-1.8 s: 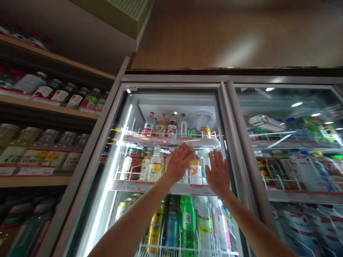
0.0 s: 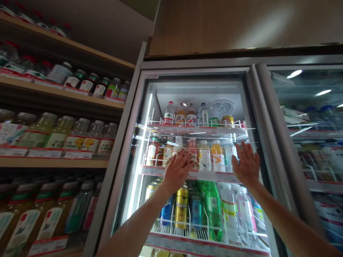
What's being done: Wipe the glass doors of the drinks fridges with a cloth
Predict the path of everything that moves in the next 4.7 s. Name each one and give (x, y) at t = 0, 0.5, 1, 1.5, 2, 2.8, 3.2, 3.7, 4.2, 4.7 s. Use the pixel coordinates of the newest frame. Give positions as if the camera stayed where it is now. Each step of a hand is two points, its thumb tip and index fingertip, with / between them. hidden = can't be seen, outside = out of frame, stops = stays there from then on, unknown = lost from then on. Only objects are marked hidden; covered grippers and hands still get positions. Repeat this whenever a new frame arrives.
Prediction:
patterned cleaning cloth: (186, 158) (164, 149) (152, 155) (169, 170) (180, 186) (176, 177) (167, 184) (176, 179) (155, 163) (152, 163)
left hand: (182, 165)/(189, 159) (173, 163)/(178, 155) (164, 167)/(165, 156) (173, 182)/(176, 172) (178, 194)/(183, 187) (175, 185)/(179, 176) (169, 196)/(172, 187) (176, 189)/(179, 180) (167, 176)/(169, 165) (166, 176)/(166, 166)
right hand: (233, 155)/(236, 144) (234, 156)/(236, 145) (235, 156)/(237, 146) (235, 156)/(237, 146) (228, 164)/(230, 152) (216, 178)/(215, 164) stops

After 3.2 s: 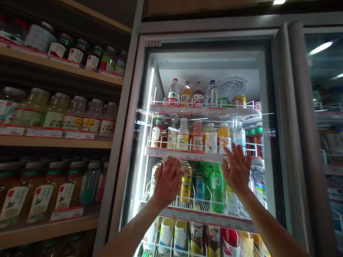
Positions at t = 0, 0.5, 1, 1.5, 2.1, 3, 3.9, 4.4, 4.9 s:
patterned cleaning cloth: (173, 165) (183, 160) (160, 144) (157, 144) (194, 172) (238, 163) (265, 230) (254, 194) (232, 186)
left hand: (175, 176)/(178, 167) (182, 169)/(185, 161) (173, 158)/(175, 147) (172, 158)/(172, 147) (190, 182)/(195, 175) (237, 170)/(245, 165) (269, 242)/(277, 235) (262, 204)/(255, 192) (244, 204)/(239, 192)
right hand: (224, 160)/(224, 147) (224, 160)/(224, 147) (224, 160)/(224, 149) (224, 160)/(224, 149) (225, 161)/(225, 149) (272, 171)/(272, 156) (311, 188)/(314, 170) (299, 201)/(288, 176) (310, 199)/(298, 183)

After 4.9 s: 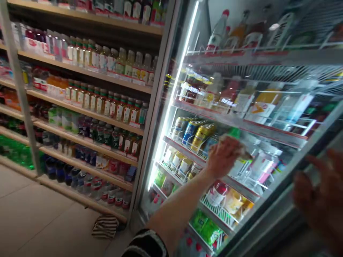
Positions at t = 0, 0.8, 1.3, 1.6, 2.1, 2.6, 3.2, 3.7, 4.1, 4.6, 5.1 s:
patterned cleaning cloth: (233, 146) (202, 130) (196, 130) (174, 119) (188, 125) (201, 132) (174, 118) (209, 130) (213, 138) (221, 156) (197, 134)
left hand: (234, 161)/(238, 154) (213, 144)/(217, 135) (200, 141)/(204, 132) (184, 131)/(185, 122) (190, 133)/(193, 126) (198, 140)/(203, 136) (183, 127)/(185, 119) (211, 141)/(213, 134) (215, 148)/(217, 140) (216, 164)/(220, 161) (204, 147)/(208, 142)
right hand: (307, 171)/(309, 156) (251, 153)/(256, 139) (248, 152)/(254, 141) (248, 153)/(254, 141) (243, 153)/(254, 141) (243, 154)/(253, 142) (243, 156)/(249, 144) (242, 157)/(248, 145) (243, 159)/(247, 147) (242, 157)/(247, 147) (239, 156)/(247, 143)

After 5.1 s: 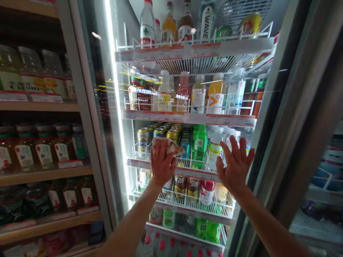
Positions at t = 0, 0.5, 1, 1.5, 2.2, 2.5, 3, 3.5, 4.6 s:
patterned cleaning cloth: (167, 147) (173, 139) (179, 143) (149, 132) (174, 127) (172, 124) (210, 124) (233, 110) (182, 134)
left hand: (181, 160)/(183, 152) (179, 150)/(182, 142) (180, 154)/(183, 149) (157, 142)/(160, 134) (177, 138)/(180, 131) (175, 133)/(178, 124) (215, 137)/(221, 127) (234, 129)/(243, 119) (184, 142)/(184, 134)
right hand: (218, 156)/(221, 141) (202, 161)/(204, 146) (195, 155)/(194, 140) (192, 151)/(188, 138) (193, 152)/(190, 138) (196, 153)/(194, 137) (229, 134)/(242, 114) (250, 133)/(265, 111) (212, 136)/(212, 117)

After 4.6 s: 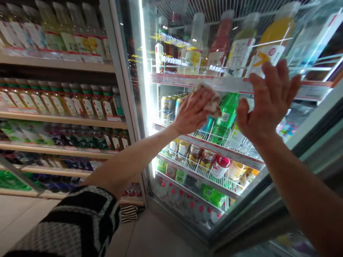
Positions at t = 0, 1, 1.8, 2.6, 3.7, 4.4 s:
patterned cleaning cloth: (205, 101) (164, 97) (155, 82) (164, 58) (204, 37) (224, 85)
left hand: (204, 110)/(207, 101) (175, 111)/(177, 98) (167, 94)/(167, 80) (182, 82)/(184, 69) (221, 64)/(225, 46) (238, 102)/(236, 88)
right hand: (241, 101)/(250, 76) (223, 112)/(222, 92) (218, 112)/(220, 90) (226, 110)/(235, 83) (277, 99)/(340, 48) (292, 114)/outside

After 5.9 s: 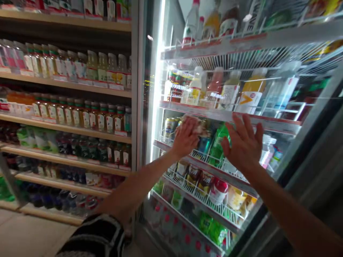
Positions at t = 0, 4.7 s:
patterned cleaning cloth: (192, 126) (82, 71)
glass fridge door: (204, 143) (89, 131)
right hand: (223, 138)/(224, 122) (44, 88)/(42, 57)

